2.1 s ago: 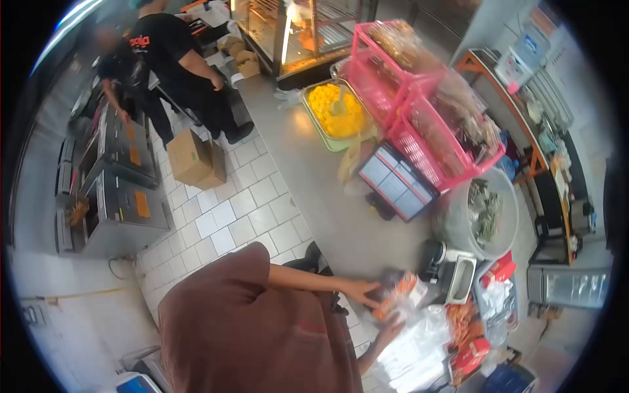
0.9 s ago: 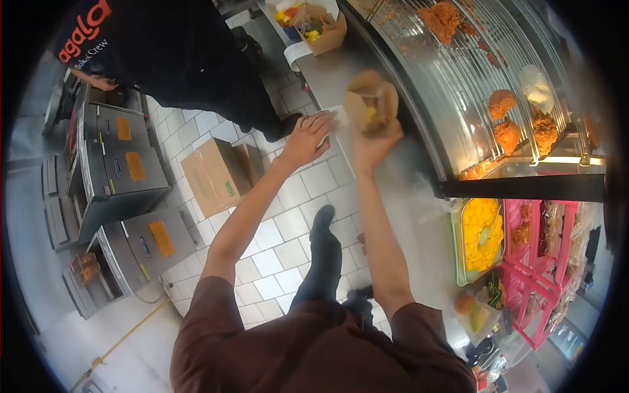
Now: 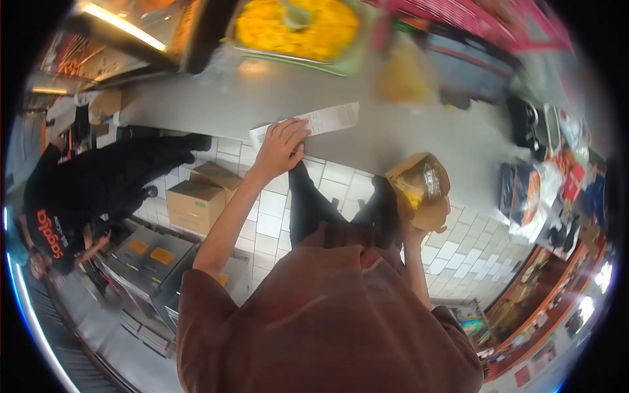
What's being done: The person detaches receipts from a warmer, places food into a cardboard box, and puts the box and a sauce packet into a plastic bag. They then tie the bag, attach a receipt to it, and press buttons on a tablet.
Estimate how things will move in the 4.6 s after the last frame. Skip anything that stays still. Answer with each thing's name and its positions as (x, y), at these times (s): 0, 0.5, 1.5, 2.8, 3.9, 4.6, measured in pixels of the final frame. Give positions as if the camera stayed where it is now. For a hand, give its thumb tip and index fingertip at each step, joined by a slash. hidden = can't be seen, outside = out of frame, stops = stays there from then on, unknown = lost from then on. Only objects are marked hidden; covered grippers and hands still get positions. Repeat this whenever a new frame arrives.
brown cardboard food box: (421, 191) (496, 177) (501, 147) stops
long white receipt: (314, 123) (457, 154) (467, 152) stops
left hand: (299, 145)/(308, 132) (435, 168)/(448, 159) (317, 178)/(316, 178) unknown
right hand: (401, 196)/(434, 191) (479, 184)/(500, 180) (462, 174)/(479, 176) unknown

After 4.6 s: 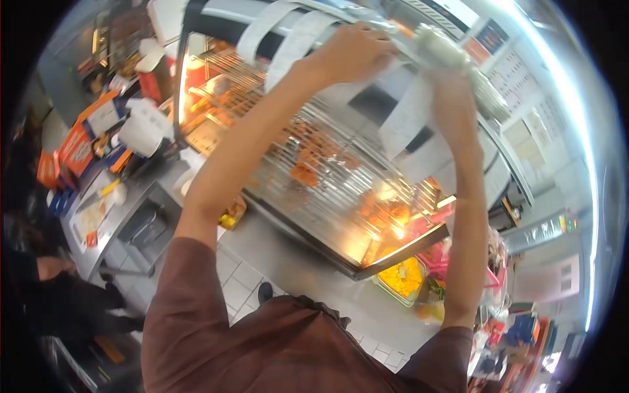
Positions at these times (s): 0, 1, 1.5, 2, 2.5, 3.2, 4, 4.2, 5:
wide printed receipt: (339, 98) (332, 84) (331, 68) (331, 68) (331, 68) hidden hidden hidden hidden
wide printed receipt: (408, 116) (375, 95) (375, 95) (375, 95) (375, 95) hidden hidden hidden hidden
left hand: (389, 61)/(393, 51) (403, 60)/(404, 47) (391, 54)/(393, 46) (327, 328)/(336, 330) (332, 332)/(336, 338) (391, 345)/(386, 346) (429, 348)/(434, 342) (426, 349)/(430, 345) (424, 350)/(431, 345)
right hand: (440, 83)/(431, 76) (464, 83)/(460, 74) (473, 139)/(475, 126) (331, 327)/(329, 321) (332, 330)/(332, 329) (431, 342)/(429, 343) (436, 342)/(439, 341) (434, 345)/(437, 341) (433, 346)/(432, 341)

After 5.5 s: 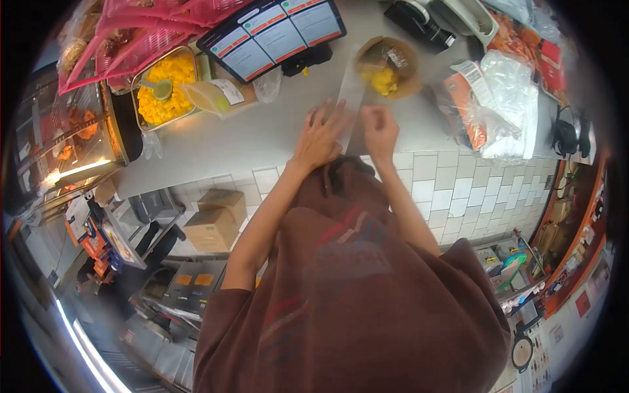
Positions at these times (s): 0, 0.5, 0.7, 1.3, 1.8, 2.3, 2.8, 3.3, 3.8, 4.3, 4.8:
brown cardboard food box: (387, 69) (387, 69) (382, 68) (383, 68) (392, 68) (392, 68) (387, 96) (379, 112) (369, 119) (364, 122) (364, 122)
long white receipt: (349, 98) (314, 80) (318, 73) (308, 90) stops
green sauce packet: (374, 59) (374, 59) (374, 59) (374, 53) (336, 89) (384, 68) hidden hidden hidden hidden hidden
red-brown sauce packet: (397, 59) (397, 59) (403, 62) (424, 75) (444, 88) (399, 66) hidden hidden hidden hidden hidden
left hand: (337, 140)/(349, 118) (316, 121)/(313, 103) (327, 112)/(326, 95) (373, 71)/(369, 59) (320, 89)/(323, 85) (388, 98)/(384, 79) (376, 108)/(357, 77) (369, 126)/(380, 106) (375, 131)/(364, 97) (358, 120)/(356, 114) (363, 126)/(359, 118)
right hand: (360, 113)/(374, 104) (410, 83)/(425, 70) (400, 66)/(405, 56) (399, 64)/(402, 60) (457, 93)/(457, 94) (406, 72)/(409, 64) (412, 106)/(420, 85) (399, 123)/(401, 91) (368, 125)/(368, 98) (373, 127)/(377, 116) (369, 126)/(369, 119)

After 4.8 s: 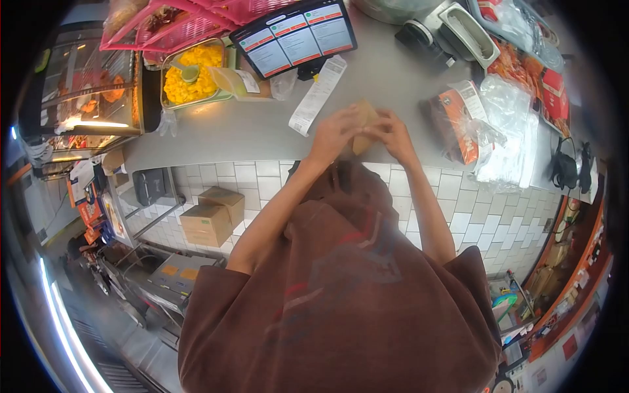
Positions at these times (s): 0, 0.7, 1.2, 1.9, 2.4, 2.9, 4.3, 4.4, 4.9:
brown cardboard food box: (363, 128) (358, 127) (365, 132) (375, 76) stops
long white receipt: (317, 94) (317, 94) (317, 94) (359, 115) (361, 129) stops
clear plastic bag: hidden hidden hidden (517, 125) (503, 111) (522, 118) (560, 179) (550, 174) (394, 175)
left hand: (361, 130)/(358, 122) (356, 122)/(352, 119) (359, 150)/(359, 101) (370, 155)/(365, 131) (406, 148)/(407, 141) (515, 129)/(510, 110) (535, 136)/(537, 142) (498, 140)/(526, 160) (357, 219)/(361, 192)
right hand: (366, 130)/(368, 126) (367, 122)/(368, 121) (362, 148)/(370, 109) (372, 112)/(389, 86) (489, 108)/(493, 108) (528, 121)/(522, 122) (582, 172)/(584, 175) (572, 153)/(575, 154) (435, 103)/(440, 90)

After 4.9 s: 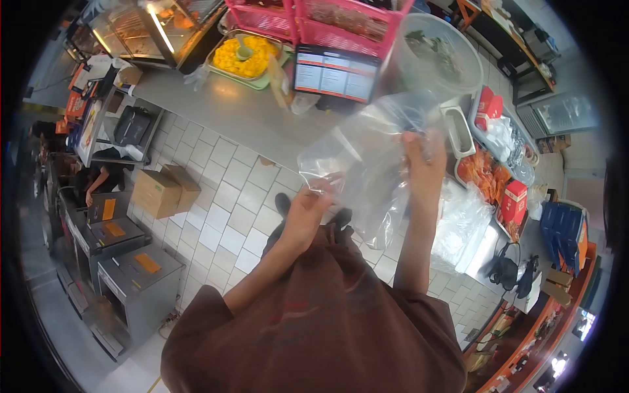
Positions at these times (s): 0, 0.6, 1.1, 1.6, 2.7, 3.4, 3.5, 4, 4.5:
clear plastic bag: (369, 162) (254, 160) (245, 160) (263, 158) (201, 174) (186, 170) (192, 166) (198, 158) (180, 169)
left hand: (325, 194)/(334, 181) (227, 177)/(234, 182) (221, 169)/(227, 177) (233, 168)/(237, 172) (232, 180)/(227, 183) (198, 177)/(189, 177) (188, 178)/(181, 181) (188, 182)/(189, 190) (166, 189)/(162, 190)
right hand: (410, 133)/(416, 131) (306, 124)/(316, 121) (300, 136)/(310, 138) (314, 132)/(323, 135) (220, 176)/(227, 177) (219, 151)/(216, 145) (225, 142)/(225, 138) (224, 139)/(231, 138) (209, 137)/(211, 136)

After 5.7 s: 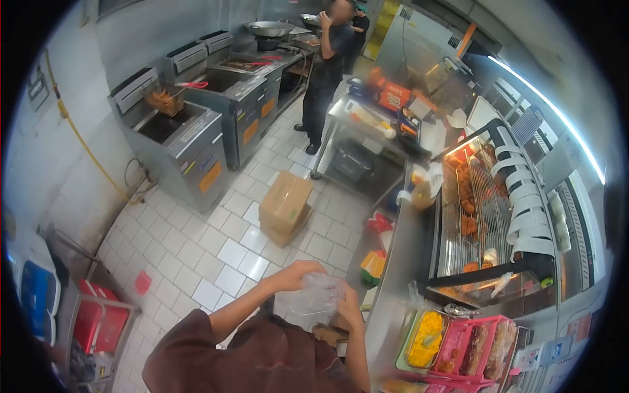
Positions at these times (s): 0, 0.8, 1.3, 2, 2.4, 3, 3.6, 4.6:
clear plastic bag: (311, 300) (357, 163) (384, 129) (369, 145) (362, 165) (363, 218) (362, 184) (327, 201)
left hand: (314, 281)/(326, 274) (347, 154)/(347, 147) (377, 120)/(379, 117) (350, 140)/(357, 127) (348, 159)/(352, 150) (340, 212)/(345, 208) (343, 191)/(338, 184) (307, 209)/(309, 202)
right hand: (340, 295)/(335, 277) (371, 168)/(388, 148) (389, 133)/(402, 124) (384, 145)/(383, 140) (383, 160)/(386, 157) (383, 211)/(389, 210) (374, 167)/(389, 147) (344, 227)/(347, 231)

